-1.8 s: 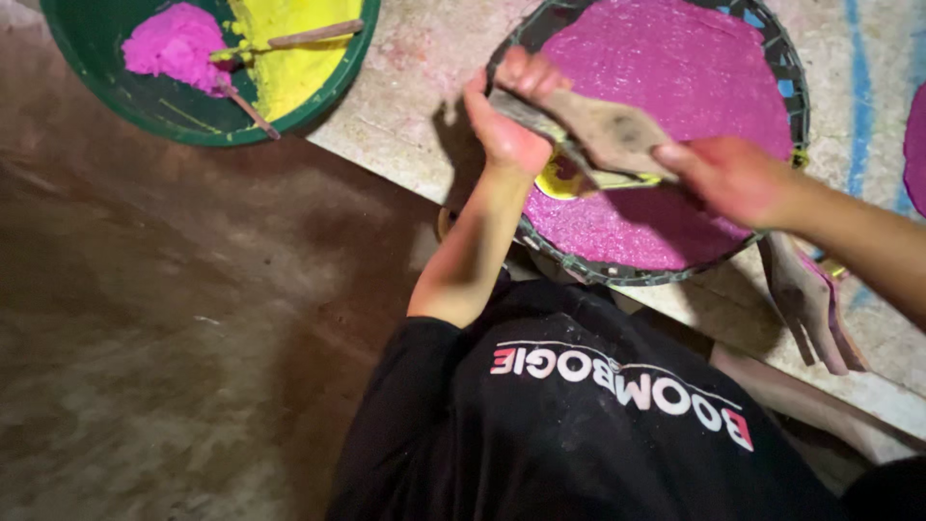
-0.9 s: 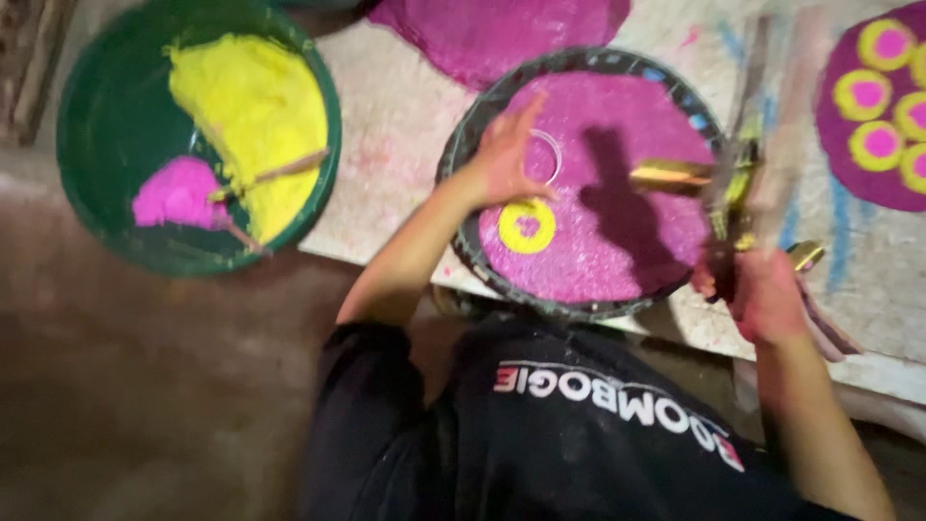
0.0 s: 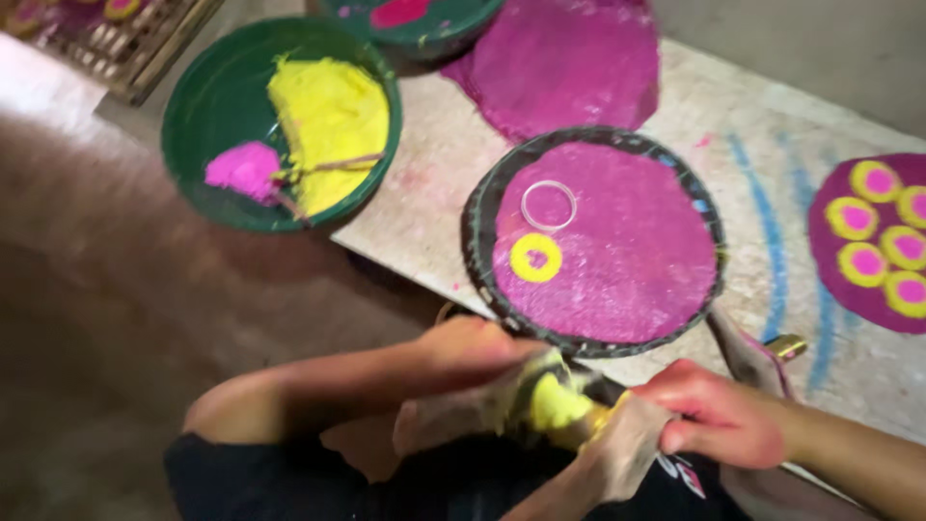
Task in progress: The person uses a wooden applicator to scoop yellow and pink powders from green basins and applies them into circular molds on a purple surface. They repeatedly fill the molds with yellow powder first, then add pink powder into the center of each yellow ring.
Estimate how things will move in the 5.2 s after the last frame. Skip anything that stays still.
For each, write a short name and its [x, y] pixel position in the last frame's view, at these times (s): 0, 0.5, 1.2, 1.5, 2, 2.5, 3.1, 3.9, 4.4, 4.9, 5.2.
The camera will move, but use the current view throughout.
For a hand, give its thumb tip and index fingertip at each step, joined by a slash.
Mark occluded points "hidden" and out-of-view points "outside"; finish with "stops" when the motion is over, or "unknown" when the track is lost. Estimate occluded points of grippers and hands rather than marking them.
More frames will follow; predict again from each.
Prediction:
wooden dough press with brass tube: [557, 408] [443, 232] [176, 238] [195, 220] [211, 171] [211, 168] [230, 166] [227, 168] [178, 121] [326, 114] [347, 126]
wooden spatula with yellow dough: [336, 165] [336, 165] [336, 165] [342, 147] [287, 77] hidden hidden hidden [346, 106] [334, 85] [360, 112]
wooden spatula with pink dough: [287, 203] [287, 203] [180, 102] [192, 117] stops
left hand: [519, 358]/[537, 355] [428, 287]/[457, 275] [214, 252]/[204, 236] [232, 235]/[213, 219] [231, 182]/[196, 161] [226, 165]/[193, 150] [229, 167]/[208, 152] [228, 172]/[209, 156] [168, 125]/[162, 100] [347, 142]/[337, 96] [354, 159]/[349, 123]
right hand: [675, 444]/[646, 432] [548, 138]/[528, 113] [214, 134]/[224, 132] [329, 162]/[316, 121] [321, 84]/[318, 77] [288, 104]/[290, 108] [328, 150]/[327, 148] [303, 155]/[301, 154] [371, 104]/[377, 110] [399, 91]/[384, 90] [422, 136]/[408, 123]

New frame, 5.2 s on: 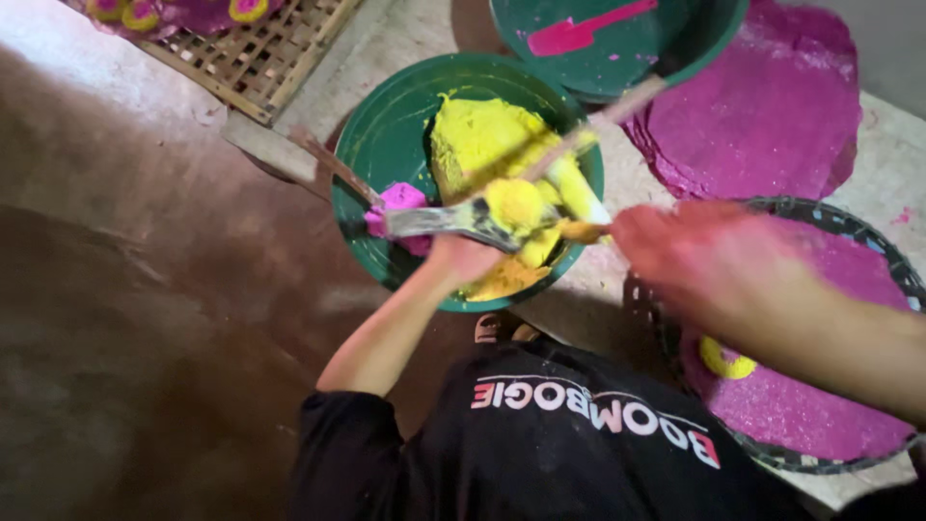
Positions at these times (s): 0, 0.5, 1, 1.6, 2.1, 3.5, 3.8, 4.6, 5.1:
wooden dough press with brass tube: [514, 203] [499, 211] [470, 176] [484, 148] [450, 69] [773, 357] [917, 421] [886, 408] [772, 367]
white ring mold: [725, 257] [725, 257] [725, 257] [725, 257] [725, 257] [725, 257] [725, 257] [700, 319] [733, 301]
round black tray with purple liner: [803, 333] [803, 333] [803, 333] [803, 333] [803, 333] [776, 322] [740, 326] [784, 311] [784, 311]
wooden spatula with yellow dough: [586, 230] [551, 232] [575, 209] [572, 207] [583, 224] [550, 190] stops
left hand: [518, 240]/[514, 198] [502, 223]/[504, 190] [480, 194]/[472, 154] [501, 171]/[484, 122] [483, 119]/[472, 83] [697, 272]/[711, 237] [626, 256]/[638, 234] [684, 349]/[710, 328] [743, 246]/[796, 241]
right hand: [649, 263]/[633, 244] [612, 264]/[597, 242] [635, 251]/[613, 218] [591, 230]/[583, 195] [597, 238]/[587, 208] [769, 477]/[763, 411] [808, 480]/[847, 435] [812, 469]/[829, 418] [823, 440]/[739, 437]

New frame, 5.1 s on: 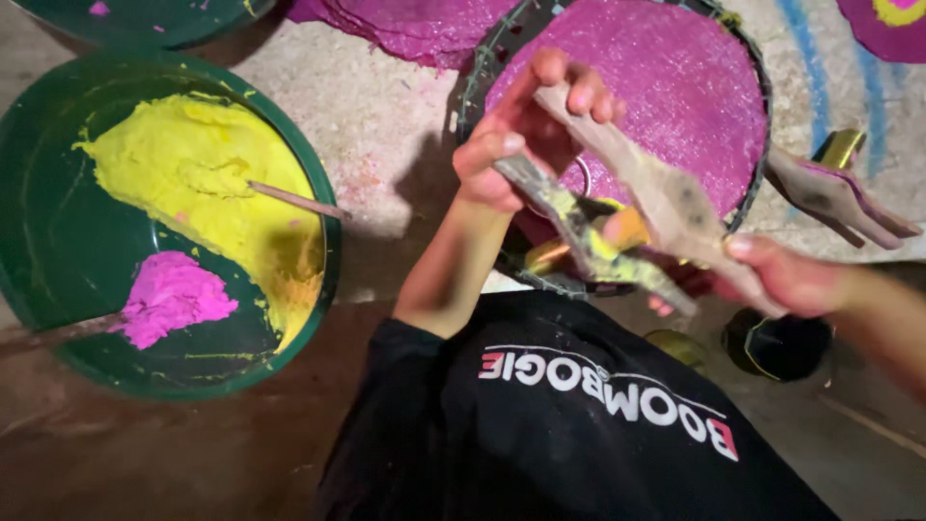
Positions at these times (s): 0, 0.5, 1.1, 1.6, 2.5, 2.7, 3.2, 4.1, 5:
wooden dough press with brass tube: [629, 224] [601, 157] [601, 145] [587, 154] [785, 173] [789, 176] [758, 160] [536, 96] [557, 89]
white ring mold: [567, 177] [567, 177] [567, 177] [567, 177] [558, 183] [556, 151] [534, 110] [528, 140] [528, 140]
left hand: [501, 141]/[554, 87] [452, 63]/[479, 50] [463, 46]/[488, 50] [462, 49]/[481, 60] [552, 226]/[556, 116] [550, 199]/[540, 83] [513, 121]/[510, 51] [388, 15]/[417, 30] [427, 9]/[452, 21]
right hand: [723, 243]/[654, 270] [691, 178]/[681, 197] [669, 175]/[663, 185] [653, 178]/[650, 222] [856, 264]/[743, 220] [866, 263]/[750, 224] [832, 241]/[746, 229] [587, 109]/[602, 152] [608, 99]/[621, 121]

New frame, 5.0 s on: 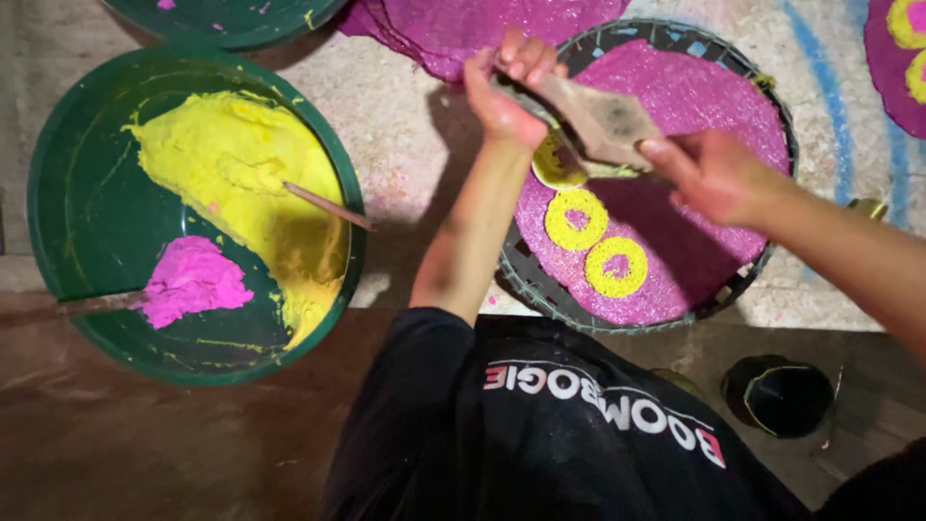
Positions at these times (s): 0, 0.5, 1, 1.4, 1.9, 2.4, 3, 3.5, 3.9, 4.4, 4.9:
wooden dough press with brass tube: [600, 127] [807, 121] [831, 196] [831, 217] [799, 215] [801, 216] [767, 182] [622, 98] [598, 111] [583, 97] [713, 40]
white ring mold: [560, 159] [560, 159] [560, 159] [572, 196] [574, 200] [598, 168] [581, 136] stops
left hand: [487, 41]/[510, 55] [512, 132]/[505, 100] [545, 197]/[565, 154] [571, 213]/[601, 196] [576, 239]/[584, 156] [588, 210]/[590, 116] [570, 122]/[576, 70] outside/[520, 17] [491, 24]/[498, 51] outside/[490, 27] [572, 39]/[575, 11]
right hand: [649, 142]/[657, 163] [858, 189]/[768, 185] [854, 280]/[777, 238] [842, 298]/[786, 246] [815, 292]/[757, 252] [818, 293]/[752, 250] [792, 251]/[722, 235] [679, 108]/[676, 161] [647, 120]/[662, 161] [633, 113]/[636, 137] [767, 67]/[748, 107]

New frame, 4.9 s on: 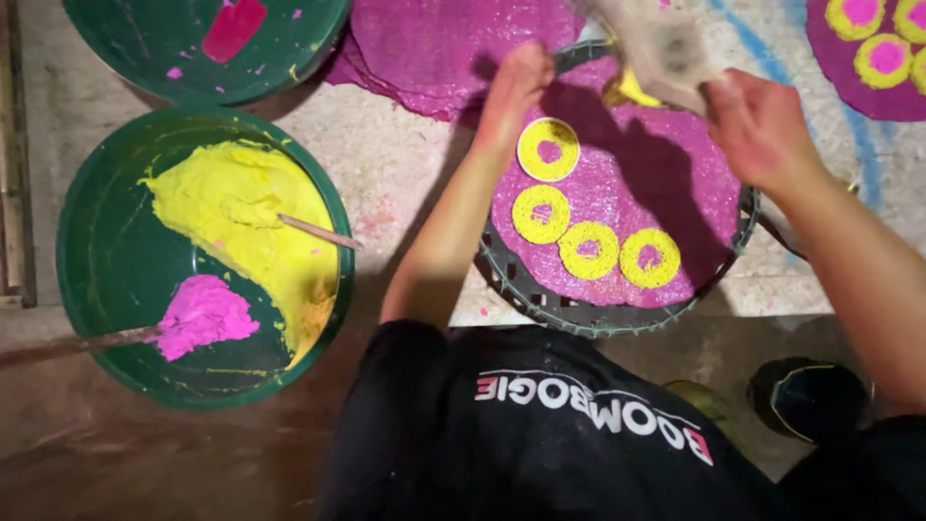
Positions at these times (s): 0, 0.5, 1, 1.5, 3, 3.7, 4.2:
wooden dough press with brass tube: [663, 58] [800, 162] [709, 233] outside [150, 334] [294, 308] [197, 300]
white ring mold: [548, 151] [574, 123] [617, 112] stops
wooden spatula with yellow dough: [313, 230] [313, 230] [313, 230] [313, 230] [310, 209] [279, 357] [234, 325]
left hand: [537, 69]/[541, 45] [580, 159]/[558, 70] [688, 269]/[715, 191] [502, 510]/[534, 455] [157, 332]/[83, 329] [312, 317]/[271, 283] [249, 297]/[204, 280]
right hand: [713, 77]/[708, 115] [836, 224]/[766, 219] [755, 320]/[764, 280] outside/[604, 470] [356, 219]/[341, 199] [342, 344]/[274, 345] [331, 312]/[245, 321]

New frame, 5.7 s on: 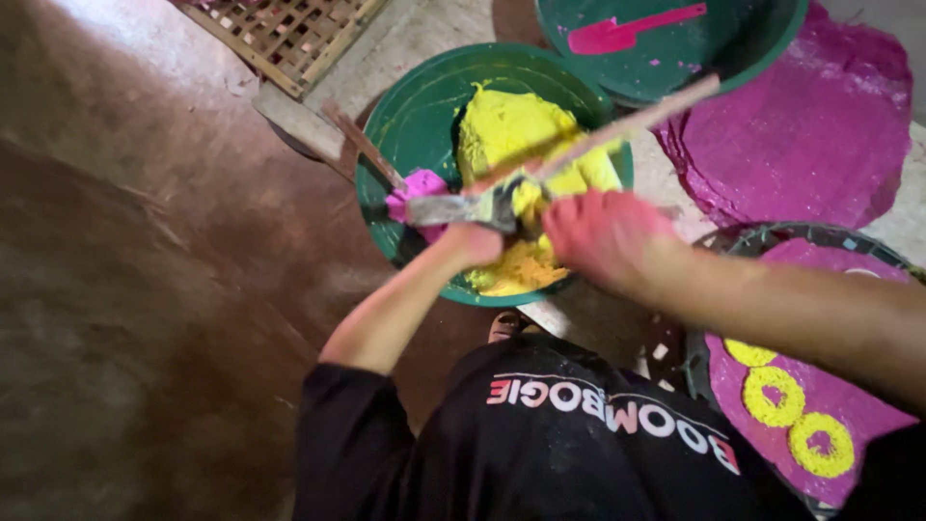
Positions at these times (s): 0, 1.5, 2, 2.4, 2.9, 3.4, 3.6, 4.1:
wooden dough press with brass tube: [518, 195] [489, 149] [446, 132] [567, 182] [676, 348] [760, 386] [843, 449] [918, 474]
round black tray with purple liner: [817, 362] [817, 362] [817, 362] [817, 362] [817, 362] [817, 362] [789, 372] [789, 366]
wooden spatula with yellow dough: [544, 203] [540, 205] [540, 229] [610, 234] stops
left hand: [542, 214]/[542, 160] [487, 143]/[474, 99] [449, 143]/[441, 109] [556, 241]/[577, 212] [639, 369]/[671, 333] [710, 371]/[754, 351] [768, 269]/[774, 239] [645, 323]/[655, 298]
right hand: [593, 225]/[582, 208] [568, 234]/[559, 201] [582, 251]/[560, 223] [720, 191]/[707, 116] [748, 413]/[777, 426] [763, 497]/[751, 427] [765, 515]/[797, 476] [816, 511]/[849, 476]

